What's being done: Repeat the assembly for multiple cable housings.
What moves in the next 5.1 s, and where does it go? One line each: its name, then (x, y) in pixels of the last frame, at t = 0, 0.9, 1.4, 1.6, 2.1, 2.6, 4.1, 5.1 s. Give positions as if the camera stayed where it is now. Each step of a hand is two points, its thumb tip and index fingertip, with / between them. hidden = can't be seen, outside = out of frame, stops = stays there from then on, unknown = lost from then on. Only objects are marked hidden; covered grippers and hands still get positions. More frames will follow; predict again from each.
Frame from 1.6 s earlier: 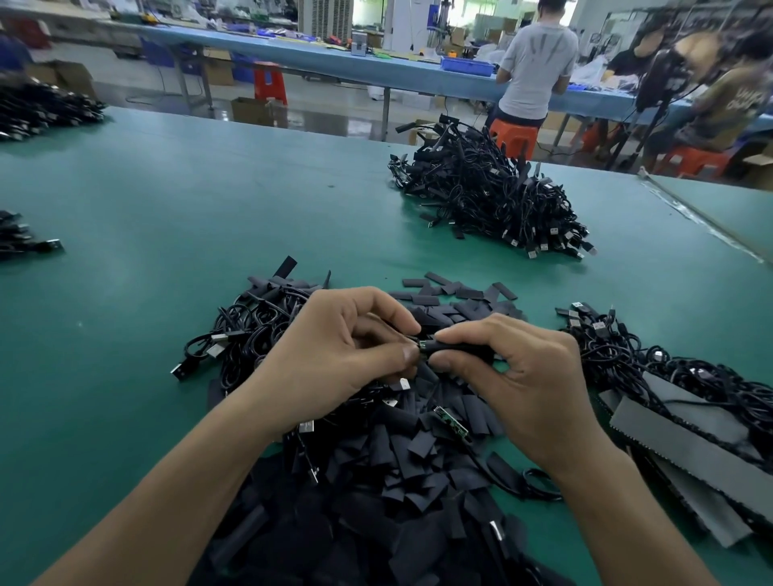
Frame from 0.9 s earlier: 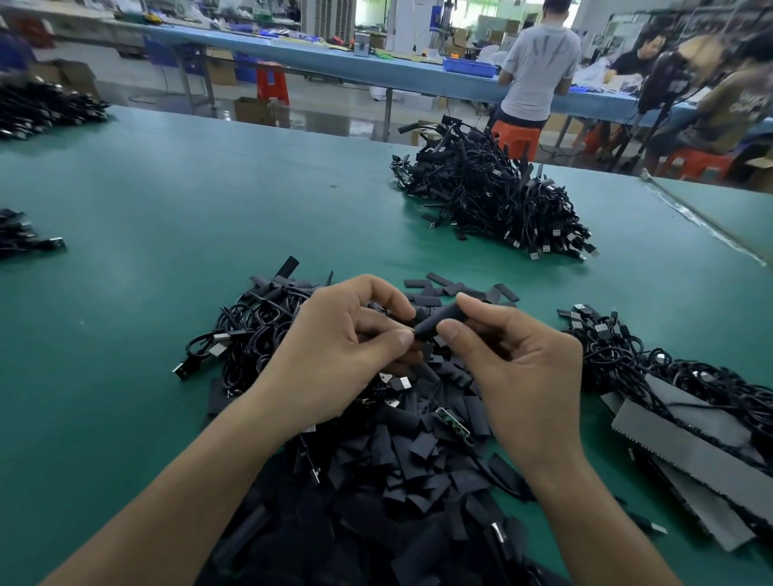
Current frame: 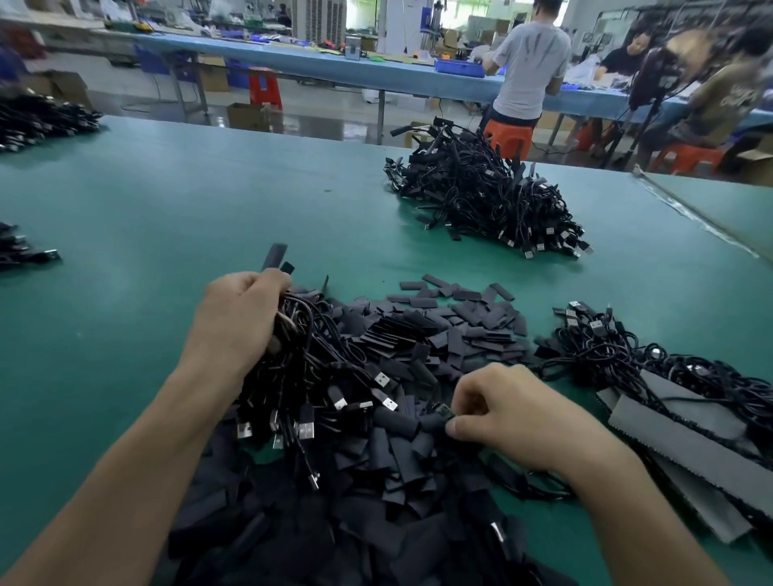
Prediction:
black USB cable with circuit board: (483, 453) (410, 296) (386, 318) (402, 345) (410, 348) (411, 349) (402, 330) (395, 330)
left hand: (288, 273)/(302, 297) (411, 315)/(415, 335) (390, 319)/(378, 339) (398, 347)/(380, 360) (414, 337)/(393, 345) (400, 335)/(420, 337) (403, 338)/(407, 324) (414, 339)/(406, 321)
right hand: (437, 427)/(459, 428) (445, 345)/(434, 322) (455, 406)/(444, 375) (452, 408)/(450, 378) (459, 375)/(439, 372) (473, 341)/(460, 323) (449, 385)/(453, 365) (427, 353)/(416, 349)

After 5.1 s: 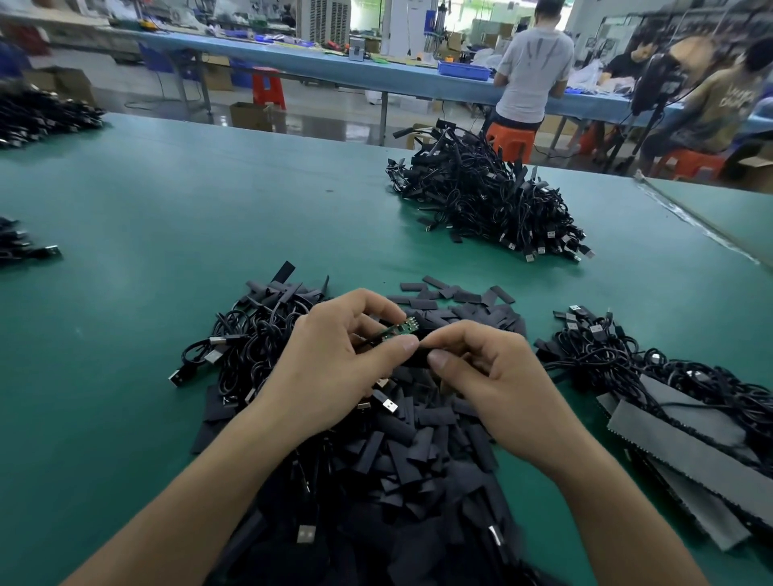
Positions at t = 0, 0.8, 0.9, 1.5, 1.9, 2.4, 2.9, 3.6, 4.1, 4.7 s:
black USB cable with circuit board: (396, 331) (414, 339) (414, 339) (422, 351) (413, 349) (414, 343) (416, 350) (412, 351) (408, 341) (330, 364)
black sleeve housing: (423, 356) (466, 341) (464, 341) (475, 355) (462, 362) (462, 351) (463, 355) (456, 349) (431, 326) (338, 249)
left hand: (414, 341)/(406, 322) (401, 338)/(412, 331) (401, 337)/(414, 332) (411, 345)/(424, 345) (420, 356)/(418, 332) (408, 334)/(408, 362) (411, 347)/(419, 365) (412, 343)/(420, 372) (405, 331)/(413, 360) (350, 262)/(333, 315)
right hand: (427, 355)/(416, 351) (450, 354)/(446, 326) (448, 356)/(444, 328) (447, 370)/(439, 339) (428, 378)/(423, 343) (434, 364)/(432, 329) (437, 357)/(433, 333) (426, 359)/(429, 317) (442, 327)/(450, 307) (465, 322)/(471, 309)

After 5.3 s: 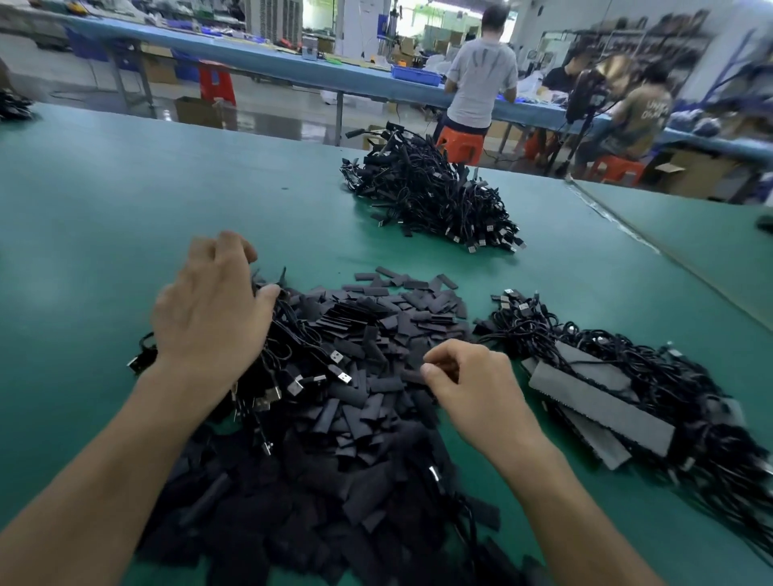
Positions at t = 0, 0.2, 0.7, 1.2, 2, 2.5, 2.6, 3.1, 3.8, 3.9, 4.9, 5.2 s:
circuit board strip with attached cables: (600, 407) (600, 407) (621, 415) (568, 339) (633, 185) (478, 267) (478, 259) (456, 312) (569, 214) (577, 211) (477, 231) (479, 229)
left hand: (278, 282)/(246, 252) (283, 272)/(260, 265) (356, 283)/(349, 289) (350, 292)/(343, 301) (351, 296)/(344, 305) (368, 316)/(356, 292) (387, 330)/(370, 272) (394, 352)/(401, 309) (393, 326)/(406, 341) (380, 318)/(399, 334) (392, 336)/(398, 333) (380, 329)/(392, 338)
right hand: (422, 363)/(417, 361) (474, 374)/(463, 364) (550, 397)/(520, 352) (600, 299)/(563, 253) (658, 208)/(646, 188) (460, 280)/(485, 295) (462, 266)/(496, 295) (441, 317)/(470, 341) (535, 194)/(542, 238) (555, 171)/(550, 207) (441, 218)/(456, 217) (444, 202)/(451, 200)

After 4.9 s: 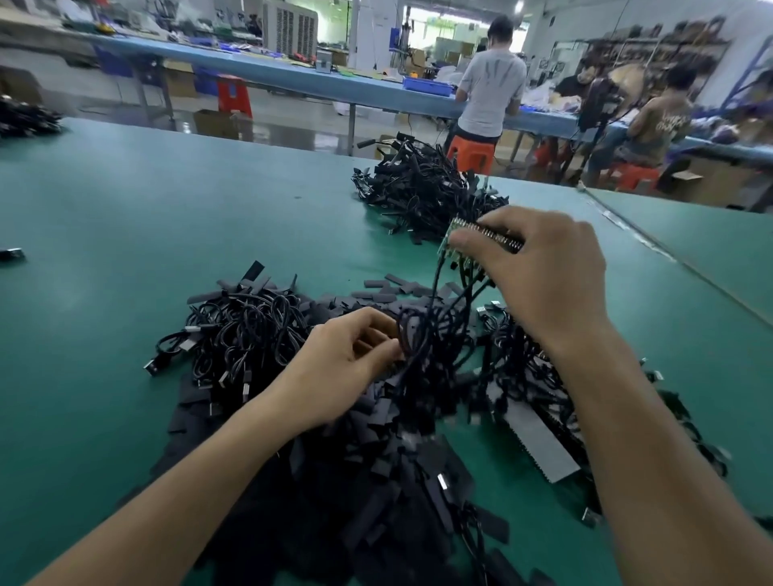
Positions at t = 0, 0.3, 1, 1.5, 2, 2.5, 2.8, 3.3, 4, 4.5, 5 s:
circuit board strip with attached cables: (483, 239) (485, 240) (438, 340) (430, 338) (540, 354) (520, 366) stops
black USB cable with circuit board: hidden hidden (410, 341) (410, 341) (326, 267) (375, 325) (373, 339) stops
left hand: (400, 342)/(405, 339) (387, 335)/(399, 344) (418, 355)/(413, 353) (420, 353)/(409, 358) (338, 268)/(342, 282) (363, 320)/(376, 287) (364, 343)/(373, 327) (356, 344)/(367, 328) stops
right hand: (448, 226)/(462, 225) (450, 212)/(457, 209) (412, 340)/(418, 343) (413, 343)/(410, 358) (480, 335)/(473, 340) (423, 359)/(396, 357) (394, 384)/(400, 350) (389, 394)/(394, 358) (391, 388)/(389, 364) (384, 389)/(378, 349) (400, 378)/(394, 370)

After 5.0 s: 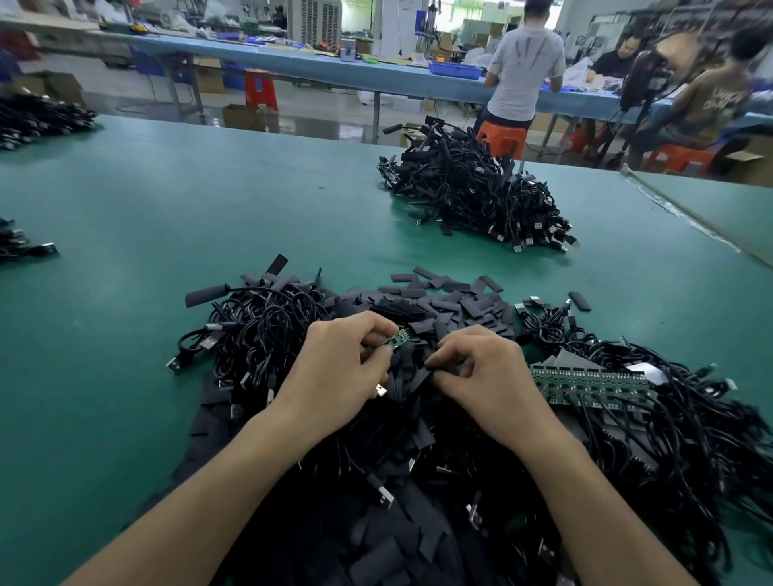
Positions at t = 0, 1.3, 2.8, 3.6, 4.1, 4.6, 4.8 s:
black USB cable with circuit board: (396, 340) (407, 323) (424, 359) (421, 341) (420, 342) (422, 347) (417, 347)
black sleeve housing: (422, 377) (436, 341) (471, 354) (470, 343) (469, 343) (462, 347) (457, 343)
left hand: (383, 346)/(397, 332) (404, 336)/(413, 339) (410, 357)/(427, 353) (413, 347)/(412, 330) (409, 345)/(415, 358) (416, 355)/(421, 360) (413, 354)/(421, 359)
right hand: (431, 381)/(424, 374) (418, 356)/(422, 326) (453, 364)/(443, 349) (440, 355)/(436, 332) (443, 353)/(437, 327) (436, 348)/(430, 333) (432, 358)/(429, 326)

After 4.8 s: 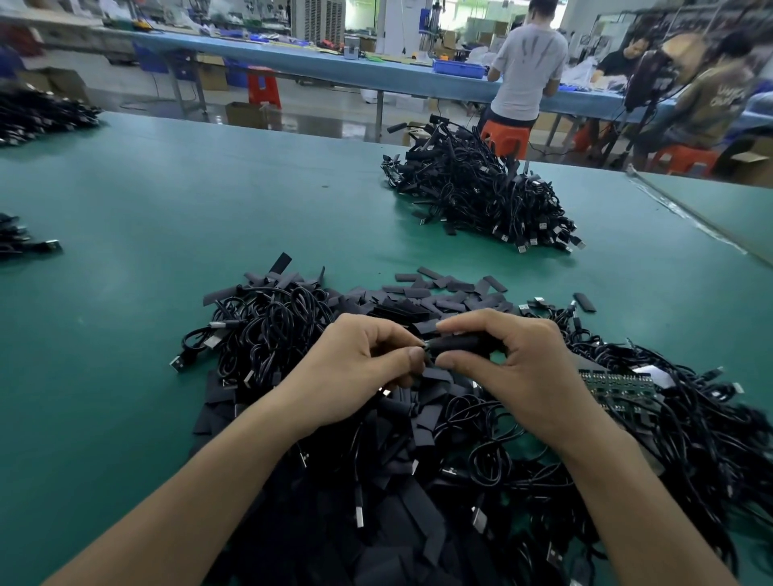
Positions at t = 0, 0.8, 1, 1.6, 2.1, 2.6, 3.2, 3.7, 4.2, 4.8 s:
circuit board strip with attached cables: (610, 390) (610, 390) (610, 390) (570, 381) (530, 330) (490, 339) (520, 359) (572, 376) hidden hidden
black USB cable with circuit board: (422, 348) (401, 323) (411, 322) (302, 324) hidden hidden hidden hidden hidden hidden
black sleeve housing: (463, 344) (425, 307) (440, 308) (281, 245) hidden hidden hidden hidden hidden hidden
black USB cable with circuit board: hidden hidden hidden hidden hidden (449, 340) (435, 348) (426, 346) (447, 315) (473, 329)
left hand: (417, 354)/(425, 360) (403, 323)/(414, 333) (418, 330)/(423, 330) (325, 284)/(276, 268) (408, 315)/(402, 308) (460, 360)/(448, 353) (433, 333)/(424, 334) (389, 280)/(388, 281) (293, 248)/(291, 259) (417, 304)/(425, 321)
right hand: (437, 359)/(434, 327) (429, 320)/(444, 276) (450, 307)/(456, 288) (505, 378)/(513, 354) (490, 337)/(498, 330) (451, 345)/(456, 313) (475, 341)/(486, 328) (443, 337)/(434, 352) (490, 305)/(546, 353) (491, 322)/(508, 328)

